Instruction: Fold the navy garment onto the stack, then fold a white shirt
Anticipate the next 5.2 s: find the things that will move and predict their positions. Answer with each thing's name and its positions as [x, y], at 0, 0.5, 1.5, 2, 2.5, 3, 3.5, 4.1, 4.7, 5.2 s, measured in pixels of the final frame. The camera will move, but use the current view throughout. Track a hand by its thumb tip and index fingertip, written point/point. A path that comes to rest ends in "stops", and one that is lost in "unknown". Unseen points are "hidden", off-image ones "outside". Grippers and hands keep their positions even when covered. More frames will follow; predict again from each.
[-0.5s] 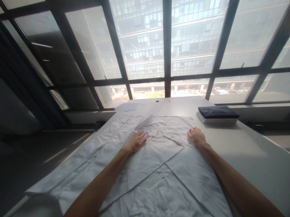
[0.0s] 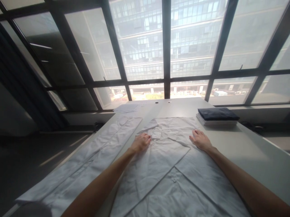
white long-sleeved shirt: [168, 159] [169, 152] [173, 144] [173, 144] [173, 144] [173, 144] [173, 144] [172, 145] [171, 145] [169, 146]
left hand: [150, 139]/[151, 137] [147, 127]/[148, 125] [156, 136]/[155, 130] [157, 130]/[155, 124] [162, 148]/[162, 139] [162, 147]/[162, 140] [167, 155]/[170, 147] [164, 149]/[169, 146] [159, 144]/[163, 139] [128, 128]/[125, 128]
right hand: [191, 136]/[192, 133] [192, 136]/[193, 132] [191, 133]/[191, 129] [189, 130]/[189, 125] [183, 145]/[185, 137] stops

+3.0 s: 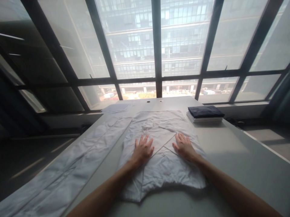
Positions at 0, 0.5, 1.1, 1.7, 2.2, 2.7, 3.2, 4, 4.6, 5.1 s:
left hand: [153, 147]/[153, 140] [158, 155]/[161, 147] [155, 149]/[160, 146] [150, 145]/[154, 139] [116, 130]/[114, 130] [127, 130]/[125, 126] [118, 134]/[120, 130] [138, 137]/[139, 132] [139, 139]/[139, 135] [139, 139]/[139, 135]
right hand: [175, 144]/[176, 135] [175, 143]/[176, 136] [175, 144]/[177, 136] [175, 144]/[176, 137] [175, 144]/[177, 137] [175, 144]/[177, 137] [176, 144]/[177, 137] [176, 143]/[176, 141] [181, 136]/[179, 137] [180, 139]/[179, 141]

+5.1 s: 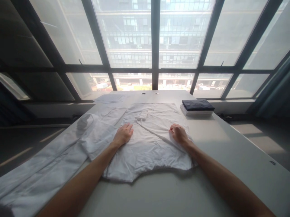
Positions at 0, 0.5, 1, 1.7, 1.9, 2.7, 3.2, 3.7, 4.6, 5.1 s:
white long-sleeved shirt: [151, 134] [155, 135] [152, 136] [153, 135] [154, 135] [148, 130] [148, 130] [152, 128] [154, 129] [154, 129]
left hand: [132, 130]/[132, 125] [132, 130]/[133, 125] [132, 129]/[132, 125] [132, 129]/[133, 125] [132, 129]/[132, 125] [142, 140]/[141, 133] [143, 136]/[144, 133] [145, 147]/[145, 145] [158, 153]/[160, 141] [149, 132]/[153, 130]
right hand: [171, 130]/[170, 131] [215, 125]/[214, 126] [181, 133]/[181, 127] [211, 133]/[216, 130] [227, 133]/[229, 133] [171, 137]/[169, 130] [165, 133]/[164, 132] [168, 145]/[167, 145] [158, 139]/[156, 133] [171, 126]/[164, 127]

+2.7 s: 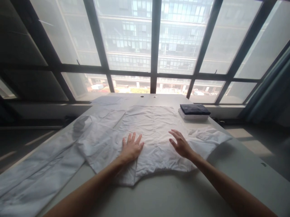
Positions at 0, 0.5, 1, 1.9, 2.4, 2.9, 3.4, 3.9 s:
white long-sleeved shirt: [154, 137] [154, 137] [155, 130] [156, 139] stops
left hand: [142, 143]/[141, 136] [143, 138]/[144, 136] [146, 150]/[146, 148] [158, 155]/[160, 144] [150, 134]/[154, 133] [121, 127]/[123, 124] [145, 133]/[149, 133] [128, 128]/[129, 125]
right hand: [171, 140]/[169, 133] [165, 136]/[163, 135] [168, 147]/[168, 148] [159, 142]/[155, 136] [171, 129]/[164, 129] [191, 126]/[185, 124] [173, 128]/[165, 128] [191, 126]/[183, 124]

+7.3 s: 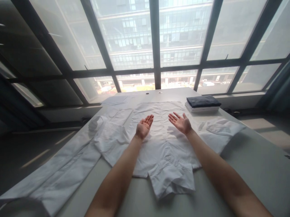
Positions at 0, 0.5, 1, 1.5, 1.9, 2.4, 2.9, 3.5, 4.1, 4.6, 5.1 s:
left hand: [145, 120]/[148, 115] [137, 121]/[139, 118] [148, 120]/[154, 118] [138, 121]/[139, 119] [131, 121]/[134, 117] [143, 121]/[146, 118] [143, 121]/[146, 119] [128, 121]/[130, 117] [156, 129]/[156, 124] [160, 125]/[160, 122] [137, 116]/[140, 114]
right hand: [181, 114]/[174, 113] [191, 116]/[187, 113] [173, 125]/[168, 127] [194, 116]/[193, 113] [195, 113]/[190, 110] [182, 116]/[176, 116] [182, 116]/[177, 116] [201, 116]/[194, 112] [170, 126]/[169, 121] [171, 118]/[169, 117] [191, 112]/[184, 111]

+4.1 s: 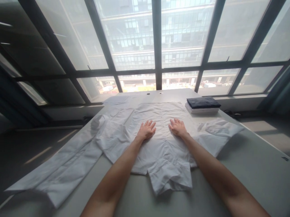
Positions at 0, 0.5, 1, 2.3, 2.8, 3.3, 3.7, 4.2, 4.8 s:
left hand: [156, 129]/[156, 124] [160, 125]/[160, 122] [138, 116]/[140, 114] [157, 105]/[159, 105] [144, 103]/[146, 102] [157, 126]/[157, 121] [145, 144]/[145, 136] [144, 137]/[144, 130] [158, 137]/[157, 129]
right hand: [169, 126]/[169, 121] [171, 118]/[169, 118] [191, 113]/[184, 112] [171, 102]/[165, 102] [184, 100]/[180, 99] [169, 115]/[167, 111] [178, 136]/[177, 129] [173, 132]/[173, 127] [181, 121]/[178, 119]

